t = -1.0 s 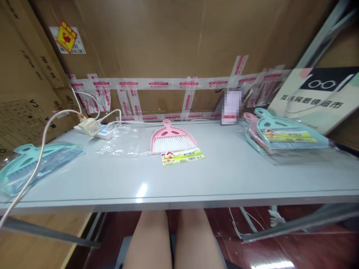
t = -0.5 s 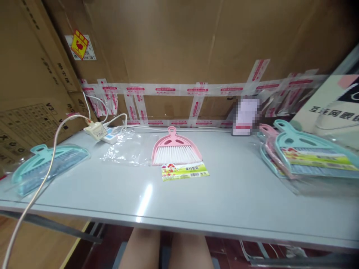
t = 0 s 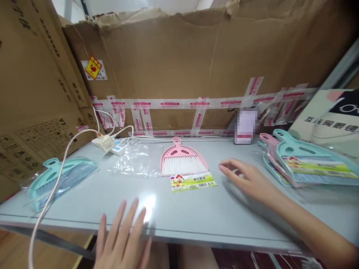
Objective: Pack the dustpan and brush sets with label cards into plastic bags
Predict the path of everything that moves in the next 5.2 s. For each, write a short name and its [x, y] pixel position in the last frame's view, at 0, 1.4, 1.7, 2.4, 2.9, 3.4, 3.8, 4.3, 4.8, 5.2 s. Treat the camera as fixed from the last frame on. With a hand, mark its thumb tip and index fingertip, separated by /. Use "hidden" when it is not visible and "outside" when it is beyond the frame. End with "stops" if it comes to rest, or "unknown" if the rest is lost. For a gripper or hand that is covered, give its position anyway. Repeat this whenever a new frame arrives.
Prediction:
pink dustpan: [182, 158] [182, 158] [182, 158] [184, 157] [178, 140] [213, 135] [211, 181] [202, 185] [199, 171] [192, 167]
pink brush with white bristles: [181, 160] [181, 160] [181, 160] [184, 156] [177, 139] [212, 134] [210, 177] [200, 180] [197, 168] [191, 164]
yellow-green label card: [194, 182] [183, 167] [186, 170] [185, 167] [181, 149] [219, 144] [226, 188] [212, 192] [203, 179] [198, 178]
clear plastic bag: [134, 160] [134, 160] [134, 160] [134, 160] [134, 160] [148, 164] [152, 162] [166, 154] [172, 153] [186, 152]
left hand: [142, 225]/[146, 202] [163, 163]/[161, 168] [164, 159]/[160, 168] [173, 162]/[166, 161] [170, 148]/[162, 146] [161, 166]/[154, 160] [147, 163]/[153, 162] [168, 165]/[173, 167] [176, 168]/[177, 170] [182, 173]/[185, 172]
right hand: [221, 167]/[220, 171] [190, 164]/[193, 162] [195, 167]/[197, 166] [191, 164]/[198, 154] [195, 146]/[192, 143] [221, 144]/[224, 137] [228, 178]/[225, 170] [215, 182]/[212, 180] [205, 179]/[208, 171] [198, 174]/[200, 169]

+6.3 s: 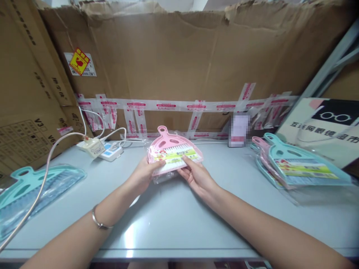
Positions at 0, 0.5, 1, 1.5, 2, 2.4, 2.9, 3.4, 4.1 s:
pink dustpan: [172, 149] [168, 147] [170, 149] [169, 148] [173, 149] [178, 144] [178, 142] [175, 152] [174, 155]
pink brush with white bristles: [171, 148] [167, 145] [168, 146] [168, 144] [172, 146] [178, 141] [178, 140] [175, 151] [173, 153]
yellow-green label card: [176, 158] [171, 152] [172, 153] [171, 152] [174, 154] [180, 149] [180, 151] [176, 164] [175, 163]
clear plastic bag: [171, 155] [168, 154] [168, 156] [171, 155] [172, 156] [178, 147] [178, 146] [175, 158] [174, 161]
left hand: [170, 160]/[168, 151] [163, 156]/[163, 150] [163, 157]/[165, 151] [163, 158]/[163, 154] [166, 162]/[166, 148] [165, 154]/[167, 155] [161, 153]/[154, 150] [166, 168]/[162, 158] [165, 171]/[161, 157]
right hand: [184, 156]/[183, 154] [186, 153]/[195, 174] [192, 159]/[189, 150] [195, 152]/[195, 153] [192, 158]/[191, 160] [199, 152]/[195, 157] [197, 155]/[213, 135] [196, 173]/[195, 156] [192, 167]/[193, 154]

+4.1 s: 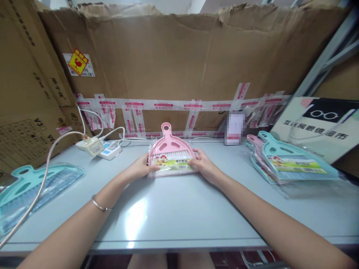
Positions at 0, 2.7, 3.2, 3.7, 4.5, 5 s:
pink dustpan: [171, 152] [171, 161] [171, 161] [171, 161] [169, 158] [170, 156]
pink brush with white bristles: [170, 151] [170, 159] [170, 159] [170, 159] [168, 157] [169, 154]
yellow-green label card: [172, 161] [174, 169] [174, 169] [174, 169] [171, 165] [171, 162]
clear plastic bag: [171, 158] [173, 171] [173, 171] [173, 171] [170, 167] [171, 166]

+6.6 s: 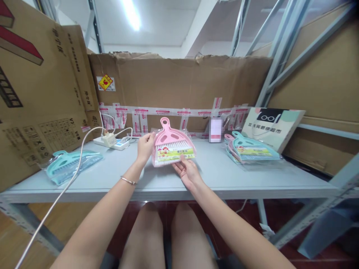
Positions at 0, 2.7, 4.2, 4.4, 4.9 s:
pink dustpan: [172, 145] [173, 150] [161, 147] [160, 145] [147, 149]
pink brush with white bristles: [170, 143] [171, 151] [164, 146] [162, 141] [161, 147]
yellow-green label card: [175, 154] [180, 164] [193, 147] stops
clear plastic bag: [171, 148] [84, 127] [89, 140] stops
left hand: [155, 133]/[155, 141] [75, 129]/[68, 123] [155, 131]/[155, 124] [151, 127]/[148, 121] [142, 149]/[139, 149]
right hand: [179, 153]/[182, 154] [179, 153]/[180, 152] [158, 140]/[161, 139] [162, 134]/[163, 133] [167, 151]/[166, 153]

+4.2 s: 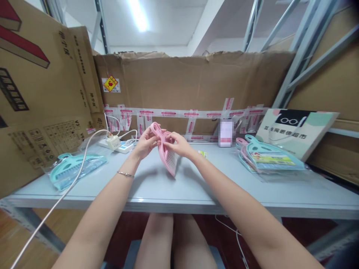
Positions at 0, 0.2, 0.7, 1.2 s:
pink dustpan: [167, 152] [166, 149] [152, 153] [148, 156]
pink brush with white bristles: [169, 150] [168, 145] [167, 151] [178, 159]
left hand: [161, 135]/[160, 127] [156, 131]/[153, 124] [147, 154]/[143, 154] [151, 168]/[147, 170]
right hand: [163, 145]/[167, 144] [168, 139]/[169, 137] [173, 156]/[172, 159] [185, 161]/[181, 164]

